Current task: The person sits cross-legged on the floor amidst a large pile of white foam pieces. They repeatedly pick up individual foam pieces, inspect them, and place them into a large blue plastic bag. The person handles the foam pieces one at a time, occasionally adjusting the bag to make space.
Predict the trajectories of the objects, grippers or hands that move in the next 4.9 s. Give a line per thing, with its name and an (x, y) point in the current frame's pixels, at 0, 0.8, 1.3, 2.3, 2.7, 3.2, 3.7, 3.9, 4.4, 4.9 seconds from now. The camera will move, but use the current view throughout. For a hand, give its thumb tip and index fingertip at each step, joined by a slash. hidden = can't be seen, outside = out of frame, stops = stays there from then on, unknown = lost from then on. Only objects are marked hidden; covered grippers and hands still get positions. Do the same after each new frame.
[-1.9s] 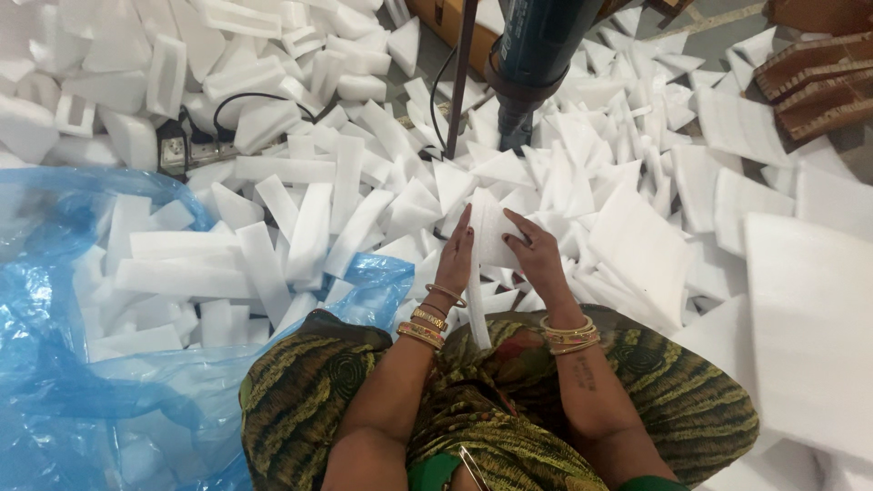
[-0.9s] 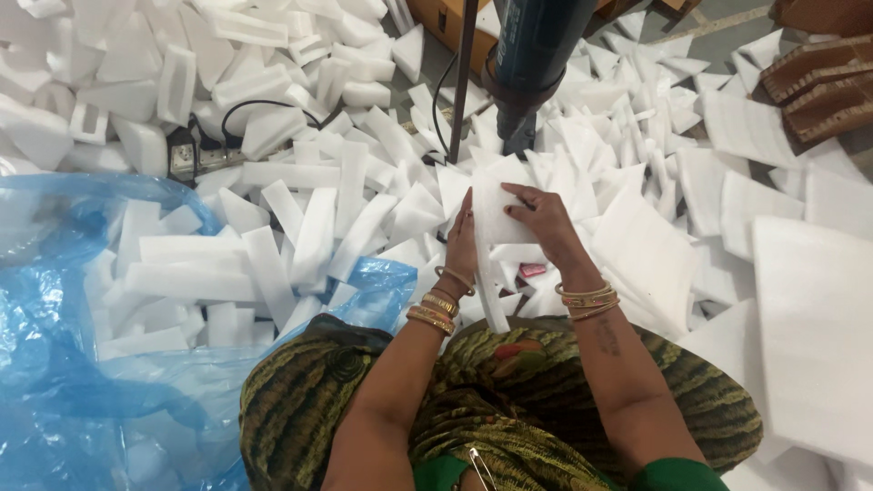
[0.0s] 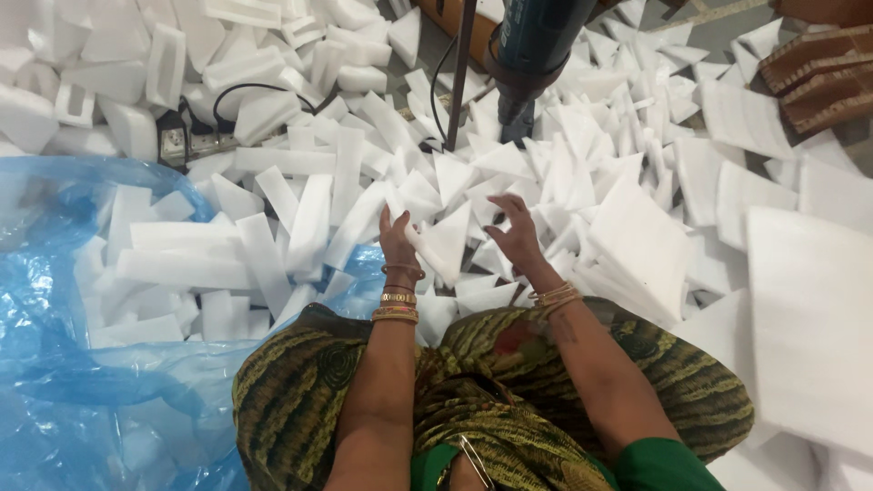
white foam strip: (413, 235) (426, 261) (450, 261) (477, 248) (497, 205) (482, 261) (467, 267) (467, 282) (509, 237) (515, 239)
white foam triangle: (446, 243) (448, 271) (472, 276) (506, 271) (523, 233) (509, 276) (499, 287) (510, 298) (475, 252) (484, 266)
white foam triangle: hidden (506, 256) (484, 222) (508, 206) (526, 170) (506, 215) (503, 230) (498, 230) (502, 200) (499, 217)
left hand: (406, 218)/(395, 204) (422, 225)/(413, 211) (451, 223)/(444, 199) (473, 211)/(477, 188) (482, 147)/(492, 132) (470, 224)/(467, 196) (469, 230)/(464, 199) (468, 234)/(487, 217) (428, 224)/(442, 228) (484, 256)/(473, 213)
right hand: (485, 235)/(490, 207) (504, 252)/(507, 248) (499, 219)/(492, 207) (518, 208)/(508, 185) (533, 150)/(522, 132) (508, 208)/(500, 187) (512, 214)/(500, 195) (539, 200)/(517, 180) (547, 191)/(534, 182) (523, 205)/(511, 195)

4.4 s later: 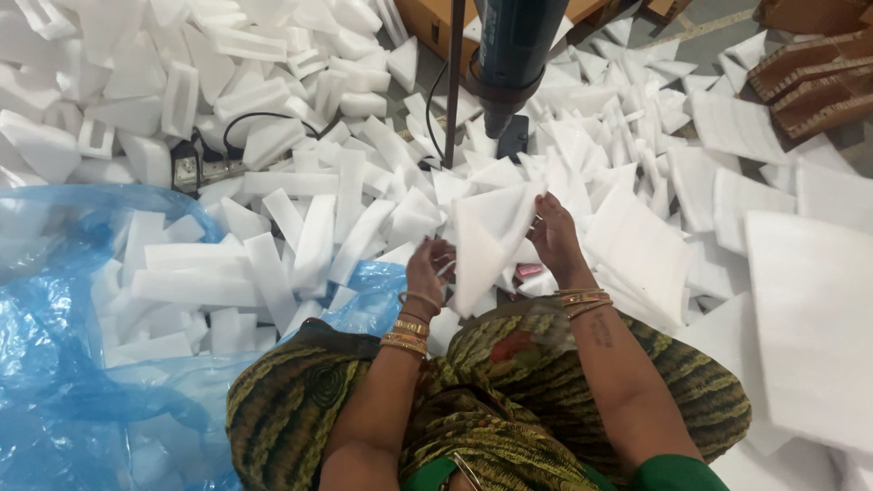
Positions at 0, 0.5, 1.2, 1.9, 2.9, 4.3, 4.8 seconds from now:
white foam strip: (507, 245) (513, 247) (514, 260) (503, 195) hidden (468, 255) (491, 249)
white foam triangle: (475, 262) (484, 274) (483, 267) (471, 207) (473, 284) (442, 278) (464, 264)
white foam triangle: (499, 210) (497, 227) (507, 231) hidden hidden (449, 211) (472, 219)
left hand: (429, 236)/(442, 240) (483, 264)/(471, 223) (484, 247)/(480, 210) (474, 180)/(471, 150) (472, 272)/(476, 233) (423, 223)/(421, 207) (462, 264)/(437, 219)
right hand: (542, 200)/(529, 192) (520, 214)/(508, 205) (507, 207)/(490, 206) (487, 167)/(477, 156) (489, 209)/(466, 198) (470, 227)/(468, 202) (499, 216)/(497, 197)

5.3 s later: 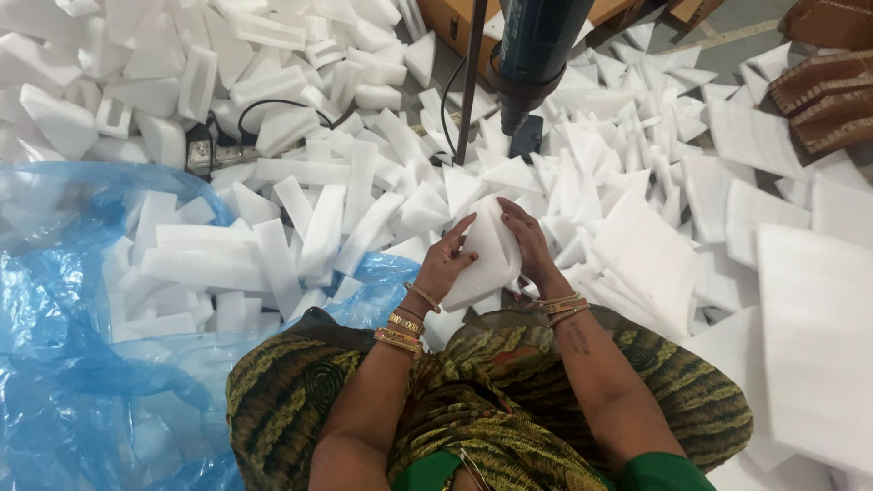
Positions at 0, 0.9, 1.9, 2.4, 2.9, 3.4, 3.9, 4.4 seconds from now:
white foam strip: (510, 259) (521, 178) hidden hidden hidden hidden (486, 243) (509, 265)
white foam triangle: (479, 263) (484, 185) (485, 271) (477, 277) (480, 270) (452, 241) (448, 260) (478, 273)
white foam triangle: (503, 235) hidden hidden hidden hidden hidden (469, 212) hidden
left hand: (476, 258)/(474, 216) (487, 165)/(487, 126) (478, 260)/(478, 220) (471, 269)/(472, 225) (476, 268)/(479, 222) (441, 231)/(431, 194) (442, 238)/(433, 204) (479, 266)/(475, 223)
right hand: (506, 218)/(495, 203) (522, 135)/(507, 126) (499, 228)/(487, 203) (491, 235)/(480, 203) (518, 214)/(485, 188) (485, 243)/(471, 220) (496, 224)/(494, 197) (501, 223)/(490, 210)

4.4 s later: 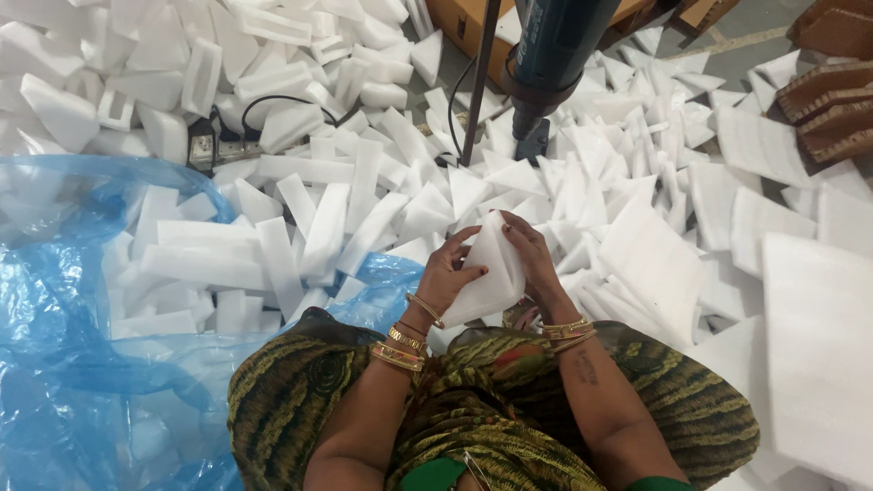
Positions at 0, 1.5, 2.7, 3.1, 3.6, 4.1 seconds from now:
white foam strip: (514, 273) (528, 197) hidden (502, 271) (498, 269) (508, 248)
white foam triangle: (483, 280) (491, 208) (486, 286) (473, 282) (466, 276) (478, 254)
left hand: (484, 273)/(481, 229) (494, 180)/(495, 152) (485, 273)/(491, 232) (480, 272)/(488, 225) (472, 262)/(475, 221) (462, 251)/(465, 223)
right hand: (507, 230)/(496, 217) (528, 156)/(514, 143) (517, 221)/(495, 192) (514, 227)/(494, 209) (504, 249)/(498, 213) (525, 226)/(519, 198)

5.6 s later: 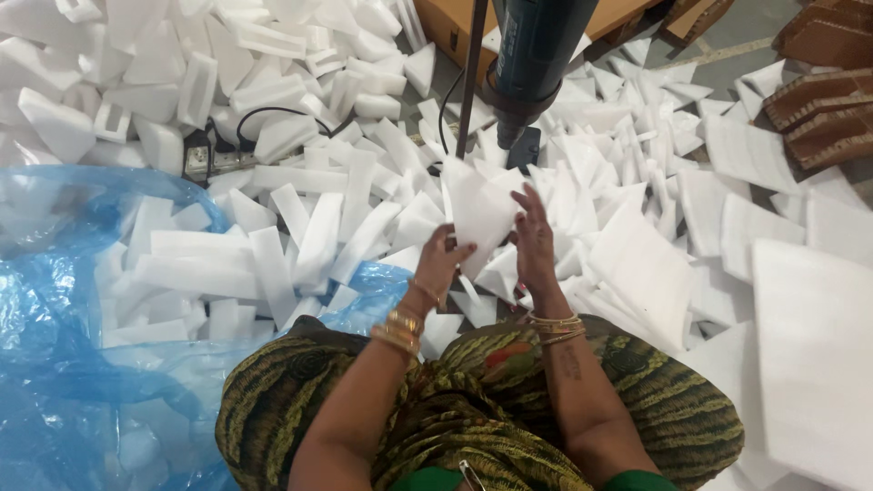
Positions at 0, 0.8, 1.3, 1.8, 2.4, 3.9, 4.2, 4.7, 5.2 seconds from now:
white foam triangle: (480, 214) (469, 237) (469, 235) (474, 231) (398, 234) hidden hidden hidden hidden
white foam strip: hidden hidden hidden hidden hidden (314, 309) (334, 285) (392, 264) (307, 242)
white foam triangle: hidden hidden hidden hidden hidden (519, 256) (491, 249) (473, 247) (473, 259)
large blue plastic bag: (113, 348) (113, 348) (113, 348) (113, 348) (113, 348) (113, 348) (113, 348) (113, 348) (90, 350)
left hand: (472, 247)/(463, 230) (478, 273)/(469, 247) (478, 272)/(470, 250) (477, 268)/(468, 240) (409, 200)/(402, 188) (295, 345)/(287, 344) (307, 295)/(310, 279) (356, 278)/(367, 255) (292, 344)/(304, 325)
right hand: (521, 215)/(524, 191) (500, 228)/(494, 209) (500, 231)/(491, 210) (525, 215)/(492, 208) (514, 251)/(512, 255) (531, 256)/(542, 253) (514, 251)/(519, 243) (496, 248)/(502, 241) (497, 253)/(500, 248)

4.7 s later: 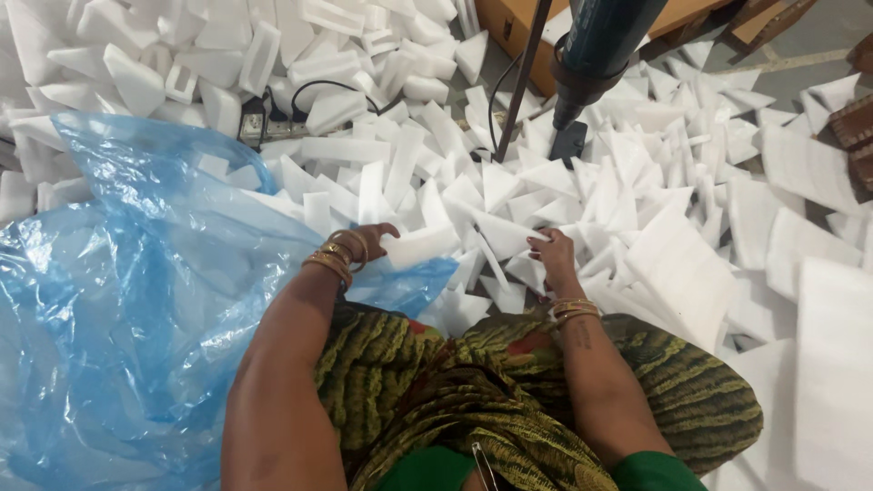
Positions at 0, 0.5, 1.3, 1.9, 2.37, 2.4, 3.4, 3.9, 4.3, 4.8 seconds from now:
curved white foam strip: (435, 211) (435, 211) (435, 211) (435, 211) (467, 131) (469, 130) (543, 282) (543, 261) (542, 252) (568, 197)
white foam strip: (419, 245) (339, 216) stops
white foam triangle: (505, 235) (503, 247) (503, 239) (503, 273) (509, 257) (509, 257) (540, 260) (536, 258) (537, 262) (548, 219)
large blue plastic bag: (150, 307) (138, 287) (108, 307) (155, 277) stops
left hand: (386, 253)/(398, 231) (321, 310)/(333, 293) (297, 227)/(289, 225) (453, 242)/(435, 212) (449, 234)/(453, 226) (450, 234)/(453, 227) (486, 215)/(502, 205) (517, 236)/(522, 217) (520, 239)/(521, 219) (513, 186)/(538, 199)
right hand: (529, 237)/(535, 231) (529, 243)/(531, 239) (534, 239)/(534, 237) (530, 271)/(538, 261) (536, 260)/(529, 254) (536, 259)/(528, 256) (558, 228)/(554, 213) (547, 236)/(550, 225) (545, 237)/(547, 226) (554, 199)/(552, 185)

